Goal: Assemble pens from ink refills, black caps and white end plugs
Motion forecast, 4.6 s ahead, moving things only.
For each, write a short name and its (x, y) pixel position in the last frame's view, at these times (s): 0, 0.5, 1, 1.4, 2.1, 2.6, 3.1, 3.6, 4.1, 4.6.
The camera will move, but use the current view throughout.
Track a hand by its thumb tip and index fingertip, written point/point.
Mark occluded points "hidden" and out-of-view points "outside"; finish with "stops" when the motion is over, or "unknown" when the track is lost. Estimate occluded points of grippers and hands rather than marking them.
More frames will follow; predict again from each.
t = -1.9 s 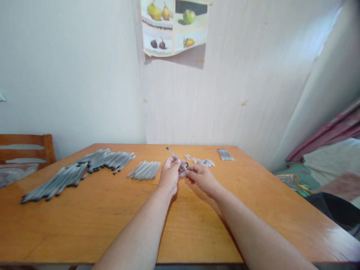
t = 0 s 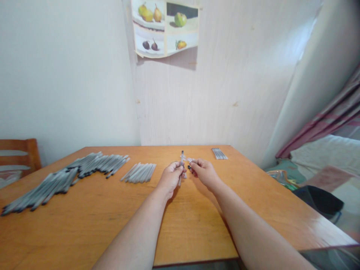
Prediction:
assembled pen with black tip: (182, 164) (183, 166) (183, 169) (176, 165) (182, 154) (211, 146) (228, 151) (227, 152) stops
right hand: (191, 163)/(191, 169) (193, 161)/(192, 165) (194, 161)/(191, 164) (184, 174)/(187, 178) (189, 165)/(192, 170) (214, 155)/(214, 159) (233, 160)/(232, 163) (233, 159)/(233, 160) stops

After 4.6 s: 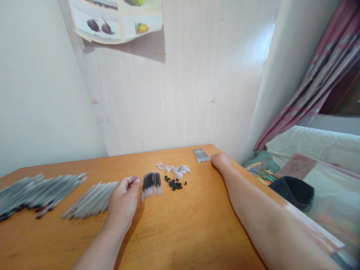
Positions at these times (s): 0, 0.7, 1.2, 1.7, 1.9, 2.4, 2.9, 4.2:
left hand: (140, 179)/(140, 178) (141, 179)/(139, 179) (140, 179)/(139, 178) (138, 179)/(138, 178) (138, 179)/(137, 178) (134, 180)/(135, 179) (116, 177)/(118, 176) (101, 183)/(99, 182)
right hand: (214, 158)/(213, 160) (213, 159)/(212, 161) (214, 157)/(213, 161) (214, 152)/(212, 158) (210, 150)/(208, 156) (187, 152)/(183, 154) (171, 165)/(170, 168) (167, 183)/(172, 189)

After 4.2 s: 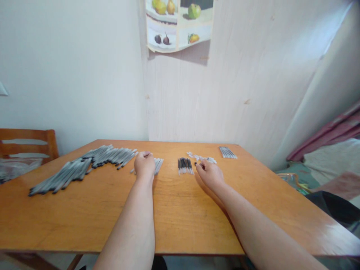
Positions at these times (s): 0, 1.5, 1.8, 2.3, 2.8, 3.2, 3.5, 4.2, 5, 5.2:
translucent pen barrel: hidden (163, 163) (164, 164) (165, 163) (171, 159) (188, 155) (195, 158) (188, 158) (173, 161) (170, 164)
left hand: (153, 155)/(152, 154) (159, 169)/(159, 170) (160, 169)/(159, 170) (161, 168)/(160, 170) (167, 164)/(167, 167) (185, 164)/(184, 166) (193, 167)/(190, 169) (180, 153)/(184, 157) (170, 152)/(171, 155) (169, 152)/(171, 156)
right hand: (198, 166)/(201, 171) (197, 167)/(200, 173) (197, 167)/(200, 173) (198, 166)/(200, 172) (197, 166)/(199, 172) (194, 162)/(192, 164) (194, 160)/(196, 165) (202, 158)/(202, 159) (198, 169)/(197, 171) (194, 171)/(194, 171)

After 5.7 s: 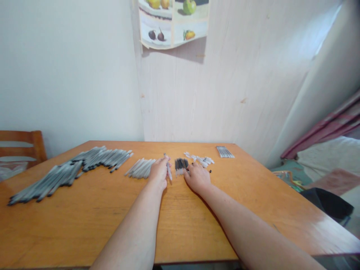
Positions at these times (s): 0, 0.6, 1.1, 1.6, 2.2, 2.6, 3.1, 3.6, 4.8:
translucent pen barrel: (168, 168) (169, 168) (169, 169) (169, 169) (170, 169) (173, 171) (179, 170) (176, 167) (183, 171)
black ink refill: hidden hidden (189, 166) (190, 167) (192, 167) (192, 162) (181, 160) (187, 162) (202, 155)
left hand: (169, 156)/(170, 160) (170, 157)/(171, 160) (170, 157)/(170, 161) (171, 157)/(171, 161) (172, 158)/(173, 162) (177, 159)/(178, 163) (180, 157)/(182, 160) (175, 156)/(178, 157) (192, 170)/(192, 170)
right hand: (186, 170)/(188, 172) (188, 171)/(190, 173) (196, 169)/(196, 171) (197, 173)/(198, 175) (199, 176)/(199, 176) (197, 170)/(198, 176) (187, 171)/(190, 174) (188, 164)/(190, 162) (218, 146)/(219, 148)

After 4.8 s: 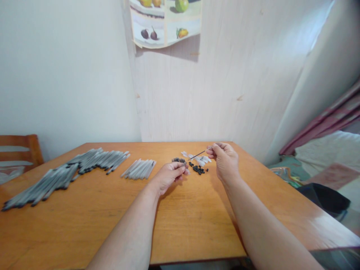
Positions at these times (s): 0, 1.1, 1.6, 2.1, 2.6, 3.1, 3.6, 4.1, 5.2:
black ink refill: (198, 154) (188, 167) (182, 174) (180, 175) (180, 175) hidden hidden hidden hidden
white end plug: hidden hidden hidden hidden hidden hidden hidden (210, 163) (191, 163)
right hand: (213, 145)/(214, 146) (195, 156)/(198, 156) (189, 162)/(191, 164) (190, 162)/(189, 167) (191, 161)/(190, 166) (205, 160)/(204, 162) (211, 169)/(210, 171) (210, 169)/(211, 171) (191, 164)/(191, 165)

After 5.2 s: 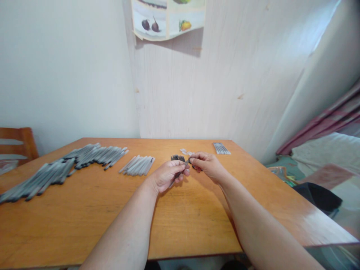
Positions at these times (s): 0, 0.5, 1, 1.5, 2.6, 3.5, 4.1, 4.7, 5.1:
right hand: (191, 161)/(190, 163) (191, 162)/(190, 163) (192, 161)/(190, 161) (191, 162)/(192, 164) (188, 161)/(195, 171) (189, 161)/(196, 168) (193, 154)/(196, 168) (189, 161)/(196, 169) (190, 159)/(197, 171)

